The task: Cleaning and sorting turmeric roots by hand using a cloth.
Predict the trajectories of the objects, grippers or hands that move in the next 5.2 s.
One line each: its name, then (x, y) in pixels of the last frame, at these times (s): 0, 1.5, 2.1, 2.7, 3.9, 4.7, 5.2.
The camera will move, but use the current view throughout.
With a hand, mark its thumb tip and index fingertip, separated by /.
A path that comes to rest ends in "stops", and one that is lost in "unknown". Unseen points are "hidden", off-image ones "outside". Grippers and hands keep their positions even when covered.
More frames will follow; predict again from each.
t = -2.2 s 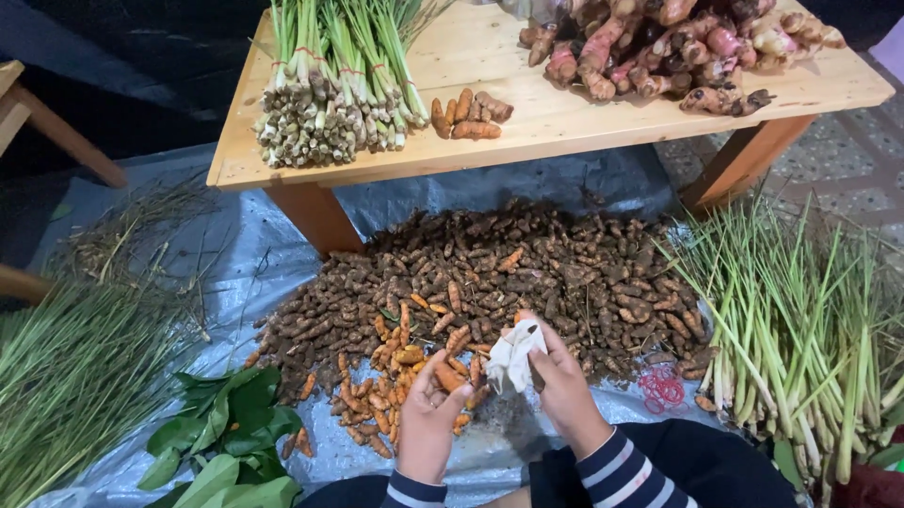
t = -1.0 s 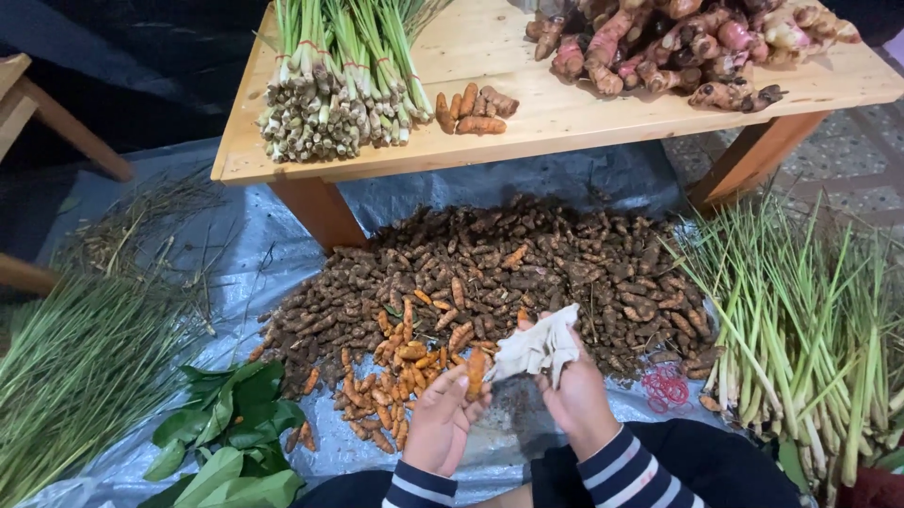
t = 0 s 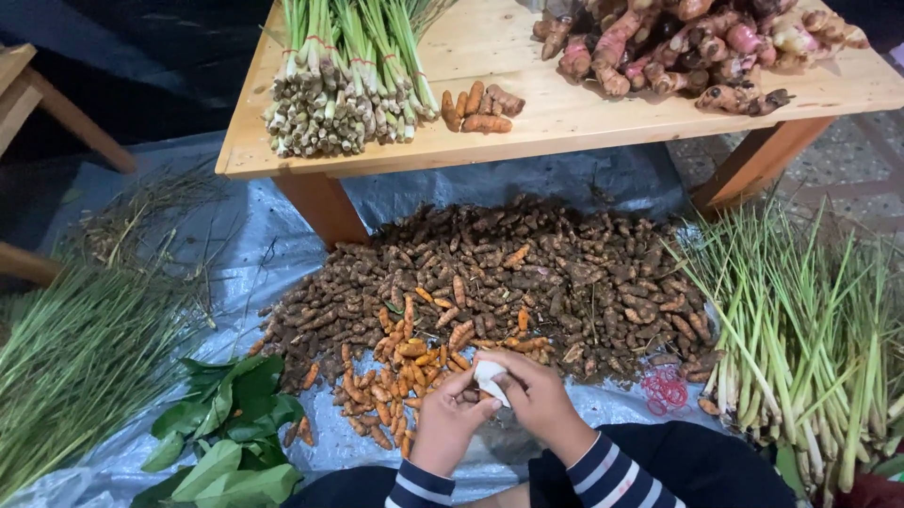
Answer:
white cloth: (490, 378) (474, 387) (629, 312) (589, 317) (598, 305) (477, 378) (480, 383)
plump orange turmeric root: (472, 391) (454, 366) (457, 346) (494, 105) (476, 102) stops
left hand: (493, 408)/(483, 367) (463, 389)/(455, 353) (461, 364)/(450, 341) (495, 130)/(482, 116) (453, 352)/(441, 342) (477, 391)/(469, 387) (459, 391)/(455, 376)
right hand: (502, 378)/(486, 351) (483, 389)/(469, 356) (634, 320)/(629, 290) (610, 311)/(597, 302) (612, 305)/(616, 285) (496, 363)/(486, 343) (497, 375)/(487, 347)

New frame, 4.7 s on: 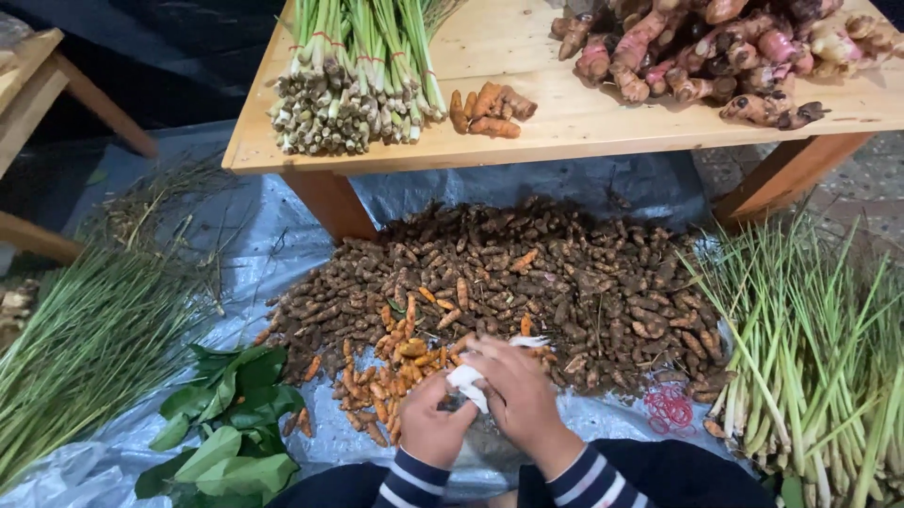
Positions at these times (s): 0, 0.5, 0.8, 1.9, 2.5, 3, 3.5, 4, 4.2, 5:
white cloth: (469, 385) (472, 390) (478, 383) (480, 391) (522, 371) (482, 376) (486, 378) (483, 372) (504, 359) (480, 375)
slender brownish turmeric root: (449, 399) (453, 392) (455, 387) (465, 392) (474, 355) (471, 397) (477, 399) (462, 380) (474, 375) (457, 375)
left hand: (470, 396)/(462, 392) (453, 395)/(450, 378) (470, 400)/(463, 377) (461, 388)/(474, 386) (454, 385)/(462, 377) (464, 390)/(471, 386) (457, 388)/(473, 377) (483, 404)/(475, 394) (473, 396)/(458, 363) (464, 395)/(450, 364)
right hand: (489, 371)/(481, 349) (489, 383)/(482, 353) (484, 376)/(479, 355) (488, 376)/(478, 363) (536, 348)/(515, 328) (500, 380)/(488, 366) (489, 386)/(483, 373) (490, 377)/(479, 352) (508, 365)/(497, 345) (495, 372)/(486, 347)

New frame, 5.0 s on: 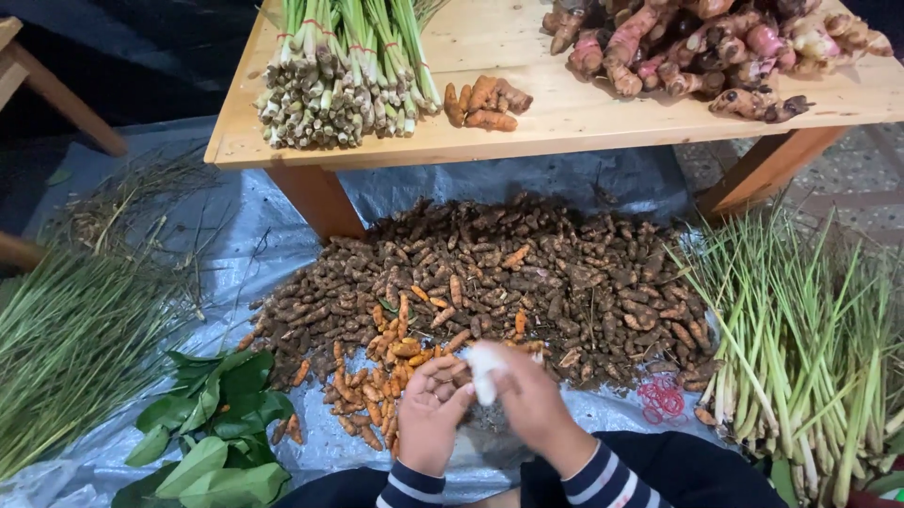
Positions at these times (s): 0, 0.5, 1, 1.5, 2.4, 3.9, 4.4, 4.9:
white cloth: (484, 370) (500, 353) (494, 369) (509, 359) (499, 372) (510, 366) (497, 384) (490, 392)
slender brownish turmeric root: (459, 371) (477, 372) (474, 376) (477, 386) (477, 379) (472, 374) (466, 373) (457, 384)
left hand: (468, 391)/(452, 361) (471, 393)/(456, 368) (479, 399)/(469, 380) (474, 395)/(466, 392) (481, 391)/(477, 369) (463, 386)/(458, 359) (468, 395)/(461, 361) (472, 395)/(469, 373)
right hand: (500, 367)/(489, 342) (519, 353)/(505, 341) (507, 365)/(497, 353) (521, 357)/(505, 345) (511, 360)/(499, 349) (524, 370)/(514, 339) (501, 376)/(492, 357) (495, 375)/(486, 368)

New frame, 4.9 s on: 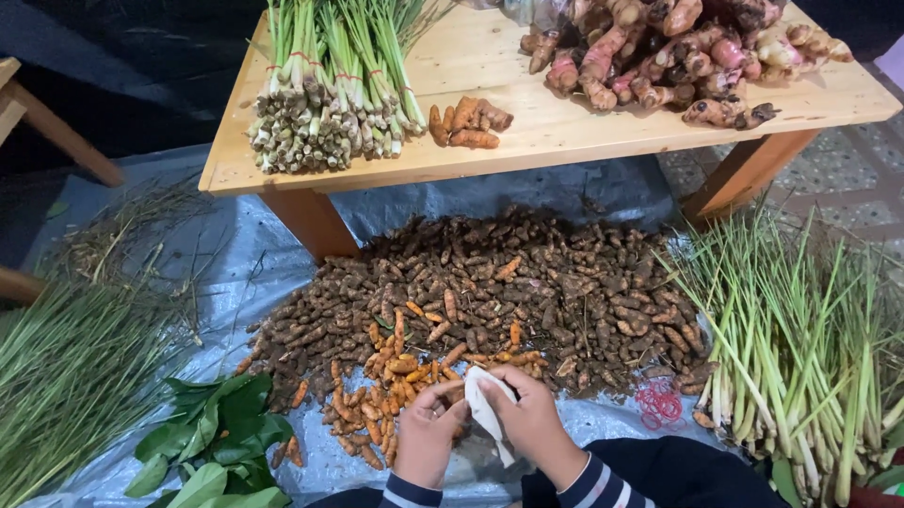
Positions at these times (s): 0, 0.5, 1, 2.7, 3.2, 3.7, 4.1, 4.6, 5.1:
white cloth: (484, 404) (498, 389) (477, 398) hidden hidden hidden (522, 355) (478, 384) (484, 377)
slender brownish turmeric root: (452, 397) (464, 391) (454, 401) (466, 316) (474, 102) (451, 119) stops
left hand: (467, 408)/(463, 385) (460, 401)/(457, 384) (469, 409)/(468, 388) (462, 318)/(462, 315) (474, 110)/(465, 113) (453, 167)/(450, 169) (329, 369)/(324, 350) (372, 366)/(375, 367) (395, 368)/(392, 355)
right hand: (489, 386)/(480, 380) (512, 375)/(501, 357) (491, 389)/(479, 372) unknown

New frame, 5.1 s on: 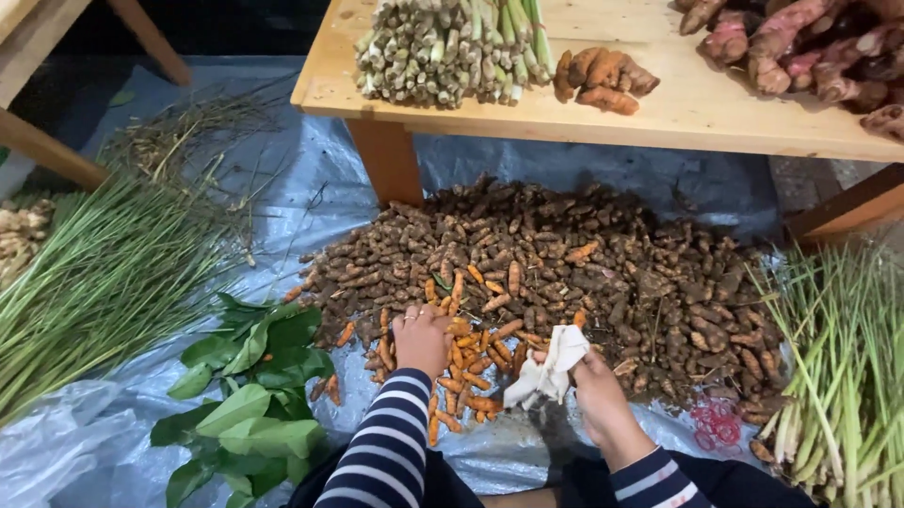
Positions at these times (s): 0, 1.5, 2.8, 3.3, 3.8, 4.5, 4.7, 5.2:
white cloth: (548, 367) (572, 418) (572, 402) (567, 383) (617, 365) (523, 400) (576, 378) (600, 381)
knobby orange turmeric root: hidden (587, 394) (540, 386) (541, 393) (540, 389) (543, 391) stops
left hand: (447, 335)/(445, 321) (558, 445)/(546, 406) (543, 410)/(539, 384) (544, 417)/(541, 389) (535, 402)/(535, 369) (534, 415)/(545, 381) (535, 409)/(542, 377) (544, 417)/(544, 380)
right hand: (573, 358)/(562, 347) (618, 401)/(591, 378) (586, 403)/(598, 379) (586, 399)/(580, 373) (630, 388)/(628, 358) (564, 418)/(562, 382) (589, 390)/(585, 362) (614, 394)/(608, 366)

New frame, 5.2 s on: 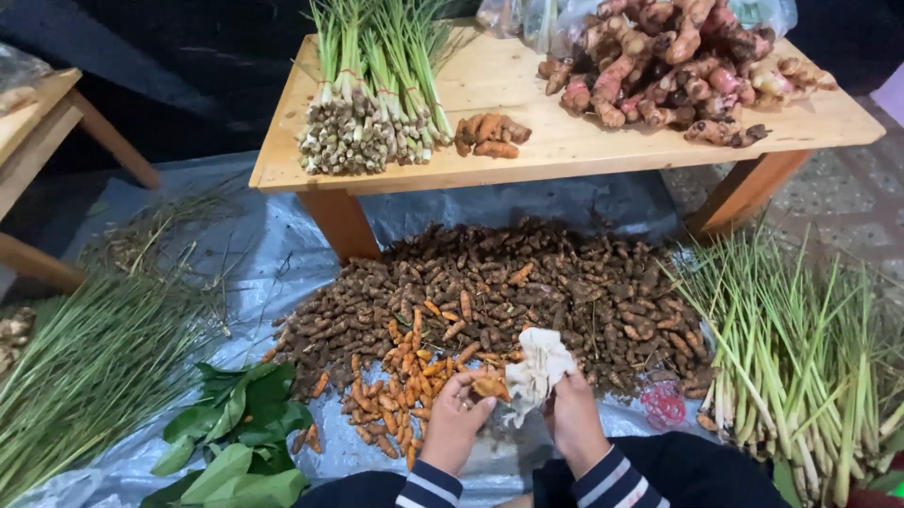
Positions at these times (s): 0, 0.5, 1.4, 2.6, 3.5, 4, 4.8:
white cloth: (537, 370) (495, 381) (487, 382) (510, 371) (553, 398) (509, 367) (506, 370)
knobby orange turmeric root: (490, 385) (474, 398) (471, 400) (497, 395) (476, 375) (482, 377) (506, 413)
left hand: (490, 406)/(486, 375) (494, 415)/(488, 382) (490, 409)/(484, 384) (489, 399)/(497, 397) (468, 389)/(474, 369) (477, 395)/(481, 377) (501, 426)/(501, 375)
right hand: (548, 378)/(542, 356) (518, 384)/(512, 367) (514, 384)/(505, 367) (529, 377)/(519, 355) (553, 352)/(558, 358) (519, 383)/(524, 354) (528, 382)/(519, 350)

